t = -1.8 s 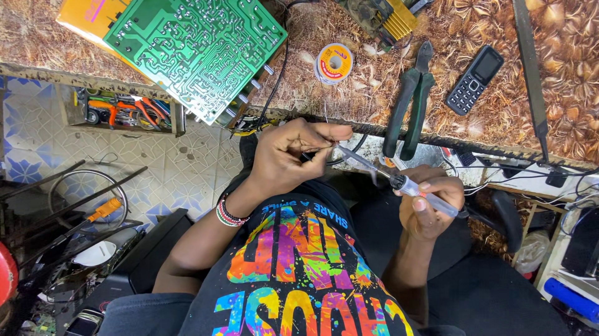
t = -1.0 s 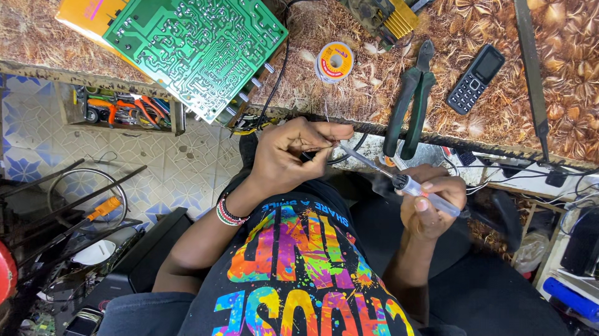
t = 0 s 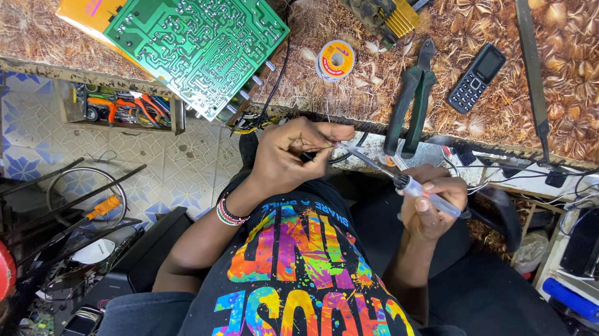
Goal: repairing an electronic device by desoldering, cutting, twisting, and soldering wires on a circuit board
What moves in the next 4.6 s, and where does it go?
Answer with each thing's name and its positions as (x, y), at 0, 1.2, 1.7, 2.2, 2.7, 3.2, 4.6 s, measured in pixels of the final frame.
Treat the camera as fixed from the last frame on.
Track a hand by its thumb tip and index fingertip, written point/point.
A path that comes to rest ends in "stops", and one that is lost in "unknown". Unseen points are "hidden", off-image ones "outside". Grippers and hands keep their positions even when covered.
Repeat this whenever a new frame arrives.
soldering iron with clear handle: (401, 182) (398, 182) (399, 182) (479, 170) outside outside hidden
thin black wire: (309, 146) (309, 149) (308, 150) (306, 160) (287, 169) (273, 175) (236, 228)
green-handled cutting pliers: (416, 91) (416, 91) (416, 91) (416, 91) (416, 91) (416, 91) (319, 220)
left hand: (332, 151)/(329, 149) (335, 153)/(331, 149) (336, 154)/(332, 151) (328, 169)/(326, 162) (298, 177)/(299, 172) (281, 178)/(281, 177) (264, 222)/(251, 223)
right hand: (417, 199)/(427, 191) (415, 200)/(426, 190) (416, 199)/(426, 190) (490, 190)/(487, 179) outside outside (312, 220)/(327, 226)

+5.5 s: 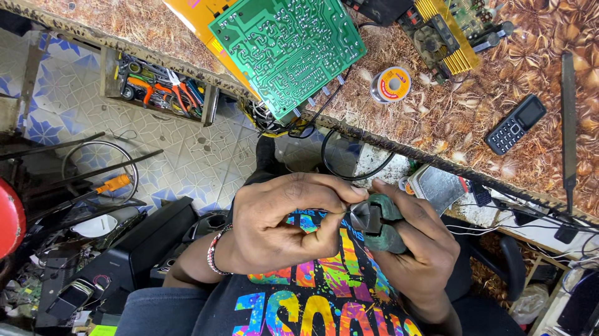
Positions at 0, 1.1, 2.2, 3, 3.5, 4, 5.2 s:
soldering iron with clear handle: hidden hidden hidden hidden hidden outside (326, 113)
thin black wire: (323, 211) (321, 183) (222, 139) hidden hidden hidden (222, 116)
green-handled cutting pliers: (381, 222) (448, 140) (450, 126) stops
left hand: (345, 214)/(340, 212) (341, 196)/(339, 189) (225, 138)/(223, 133) (212, 104)/(218, 107) (174, 142)/(159, 145) (225, 170)/(221, 175) (234, 125)/(233, 122)
right hand: (363, 224)/(379, 228) (419, 162)/(428, 152) outside outside/(582, 270) outside outside/(530, 320) (283, 151)/(276, 129)

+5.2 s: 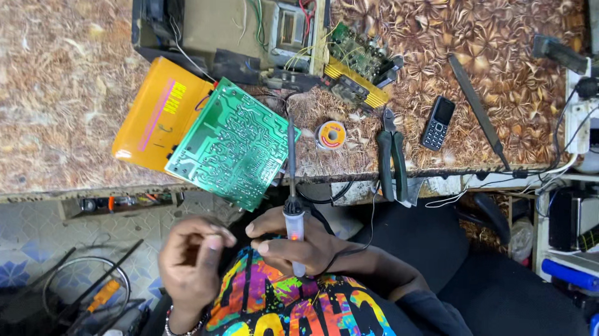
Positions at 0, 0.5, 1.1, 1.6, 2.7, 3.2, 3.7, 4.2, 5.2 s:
soldering iron with clear handle: (294, 203) (453, 178) (427, 186) (385, 179) (378, 167) (429, 174) (436, 176) (425, 171) (424, 170)
thin black wire: (208, 236) (221, 217) (196, 222) (171, 218) (176, 209) (165, 214) (181, 209) (174, 224) (174, 224)
left hand: (222, 238)/(219, 235) (219, 222)/(220, 220) (199, 226)/(200, 224) (174, 222)/(177, 221) (176, 214)/(179, 212) (144, 209)/(142, 212) (167, 204)/(163, 204) (158, 219)/(155, 219) (155, 221)/(153, 221)
right hand: (272, 249)/(260, 236) (394, 212)/(404, 204) (372, 226)/(380, 215) (334, 221)/(342, 210) (329, 206)/(332, 195) (375, 208)/(381, 202) (382, 209)/(390, 201) (372, 207)/(380, 199) (371, 207)/(377, 197)

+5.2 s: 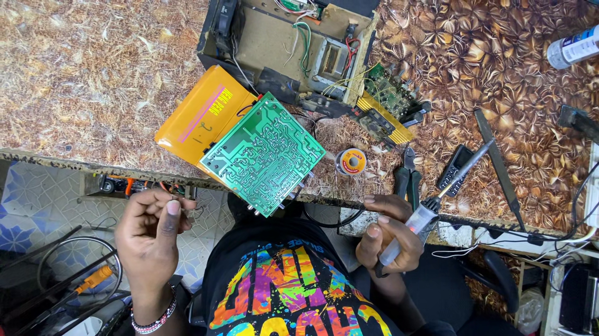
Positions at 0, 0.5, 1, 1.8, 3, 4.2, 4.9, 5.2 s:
soldering iron with clear handle: (431, 203) (431, 204) (429, 202) (457, 231) (446, 223) (439, 216) stops
thin black wire: (189, 209) (192, 212) (185, 211) (181, 103) (188, 106) stops
left hand: (174, 203)/(172, 203) (174, 204)/(171, 204) (168, 204)/(167, 204) (179, 10)/(174, 3) (200, 30)/(196, 31) (199, 32)/(196, 33) stops
right hand: (375, 229)/(383, 221) (376, 229)/(383, 220) (374, 228)/(380, 220) (395, 249)/(401, 244) (390, 247)/(395, 236) (384, 241)/(388, 231) stops

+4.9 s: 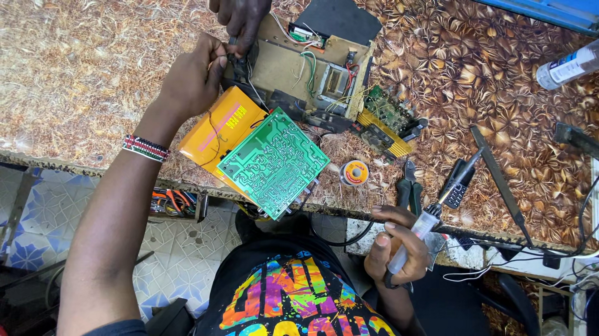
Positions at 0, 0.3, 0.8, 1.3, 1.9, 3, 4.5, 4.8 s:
soldering iron with clear handle: (433, 210) (433, 211) (433, 210) (433, 209) (447, 203) (497, 172) (489, 205) (402, 212)
thin black wire: (211, 121) (211, 122) (210, 121) (210, 121) (213, 120) hidden hidden (270, 234)
left hand: (224, 59)/(220, 60) (223, 61)/(219, 61) (223, 61)/(220, 62) (224, 62)/(219, 61) (226, 60)/(221, 60) (443, 176)/(452, 183) (177, 206)/(174, 205) (273, 233)/(274, 233)
right hand: (384, 237)/(388, 228) (384, 237)/(388, 228) (383, 238)/(389, 228) (384, 238)/(390, 228) (403, 229)/(406, 220) (468, 204)/(471, 198) (449, 236)/(454, 226) (360, 244)/(370, 230)

